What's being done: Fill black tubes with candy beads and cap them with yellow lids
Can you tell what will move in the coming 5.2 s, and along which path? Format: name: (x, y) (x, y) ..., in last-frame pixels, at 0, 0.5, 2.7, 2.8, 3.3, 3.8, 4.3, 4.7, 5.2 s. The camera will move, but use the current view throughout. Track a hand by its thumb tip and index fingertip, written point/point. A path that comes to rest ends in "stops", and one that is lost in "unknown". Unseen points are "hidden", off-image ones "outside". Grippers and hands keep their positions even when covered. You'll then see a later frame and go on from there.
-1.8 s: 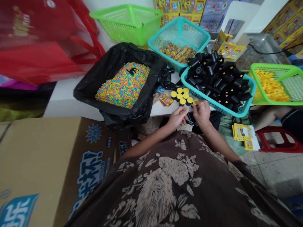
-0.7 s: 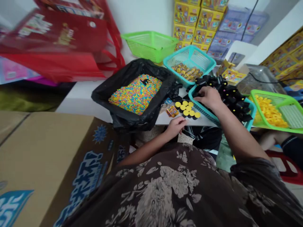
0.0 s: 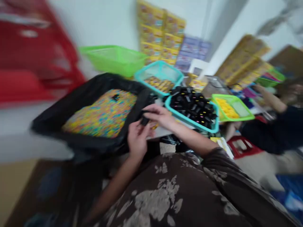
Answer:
black tube: (145, 120) (155, 122) (181, 137) (180, 138) (187, 136) (179, 136) stops
yellow lid: hidden hidden hidden hidden (191, 135) (184, 134) (182, 135) (181, 136) (182, 134)
left hand: (153, 123)/(145, 122) (153, 123)/(151, 116) (185, 141)/(179, 134) (185, 141)/(179, 135) (194, 141)/(187, 135) (184, 138)/(179, 135) stops

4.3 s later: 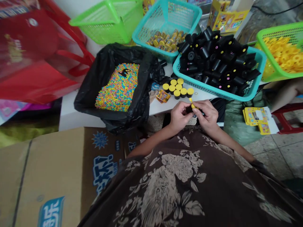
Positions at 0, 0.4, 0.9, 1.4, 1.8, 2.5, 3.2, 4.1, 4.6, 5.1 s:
black tube with yellow lid: (190, 93) (190, 93) (190, 93) (190, 93) (190, 93) (190, 93) (190, 93) (190, 106) (189, 109) (187, 108)
black tube: (189, 109) (189, 110) (191, 108) (189, 111) (190, 114) (187, 114) (184, 101) (182, 97) stops
yellow lid: (193, 106) (192, 108) (193, 105) (190, 109) (190, 111) (188, 111) (185, 98) (182, 96) stops
left hand: (196, 111)/(191, 108) (197, 112)/(190, 109) (195, 110)/(191, 108) (191, 106)/(187, 111) (189, 106)/(185, 112) (187, 106)/(186, 112) (186, 104)/(184, 96) (186, 102)/(189, 99) (187, 109)/(190, 102) (188, 101)/(189, 103)
right hand: (193, 109)/(190, 105) (194, 108)/(191, 108) (192, 105)/(193, 104) (189, 105)/(190, 107) (189, 108)/(189, 108) (185, 114)/(184, 109) (190, 99)/(191, 97) (186, 109)/(190, 103) (184, 114)/(188, 105) (186, 102)/(190, 109)

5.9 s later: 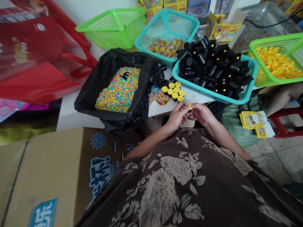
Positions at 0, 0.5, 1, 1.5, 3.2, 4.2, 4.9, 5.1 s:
black tube with yellow lid: (190, 108) (189, 106) (189, 108) (188, 107) (189, 109) (188, 111) (188, 115) (185, 113)
left hand: (192, 103)/(189, 109) (193, 109)/(186, 112) (192, 110)/(187, 112) (189, 110)/(186, 109) unknown
right hand: (189, 104)/(189, 110) (189, 104)/(189, 111) (187, 102)/(186, 108) (186, 100)/(186, 107) (188, 100)/(188, 106) (185, 104)/(191, 109) (183, 108)/(189, 112) (184, 108)/(187, 110)

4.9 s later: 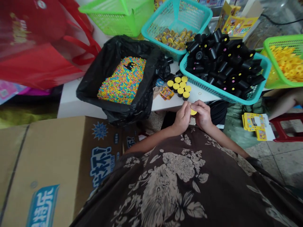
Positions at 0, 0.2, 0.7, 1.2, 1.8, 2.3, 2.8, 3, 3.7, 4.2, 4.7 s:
black tube with yellow lid: (193, 112) (191, 109) (195, 105) (193, 105) (196, 105) (196, 105) (195, 105) (195, 105) (195, 105) (194, 107) (192, 107)
left hand: (192, 104)/(190, 111) (191, 100)/(190, 107) (195, 103)/(191, 100) (195, 107)/(189, 104) (196, 107)/(192, 104) (195, 105)/(193, 105) (194, 104)/(190, 106) (193, 103)/(189, 105) (192, 101)/(188, 105) (193, 105)/(193, 102) (193, 106)/(189, 105)
right hand: (190, 104)/(194, 109) (190, 104)/(192, 107) (194, 105)/(195, 103) (193, 108)/(195, 101) (198, 107)/(198, 99) (198, 105)/(199, 100) (198, 105)/(201, 104) (197, 105)/(201, 103) (189, 110)/(194, 101) (187, 112)/(192, 102) (187, 114)/(190, 104)

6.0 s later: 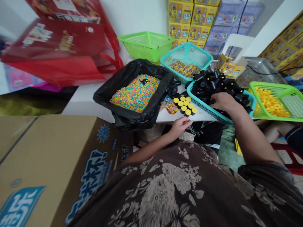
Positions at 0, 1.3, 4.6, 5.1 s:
black tube: (212, 101) (138, 97) hidden hidden
left hand: (194, 122)/(190, 125) (159, 110)/(162, 115) (192, 126)/(188, 120) unknown
right hand: (209, 106)/(209, 104) (142, 98)/(140, 96) unknown

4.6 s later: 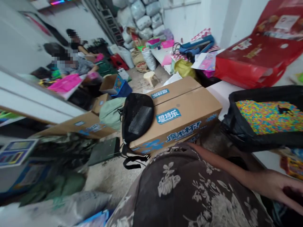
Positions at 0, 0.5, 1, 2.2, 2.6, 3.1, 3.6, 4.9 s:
black tube: hidden hidden (289, 189) (295, 198) outside outside outside outside
yellow lid: hidden hidden outside (302, 198) outside outside outside outside

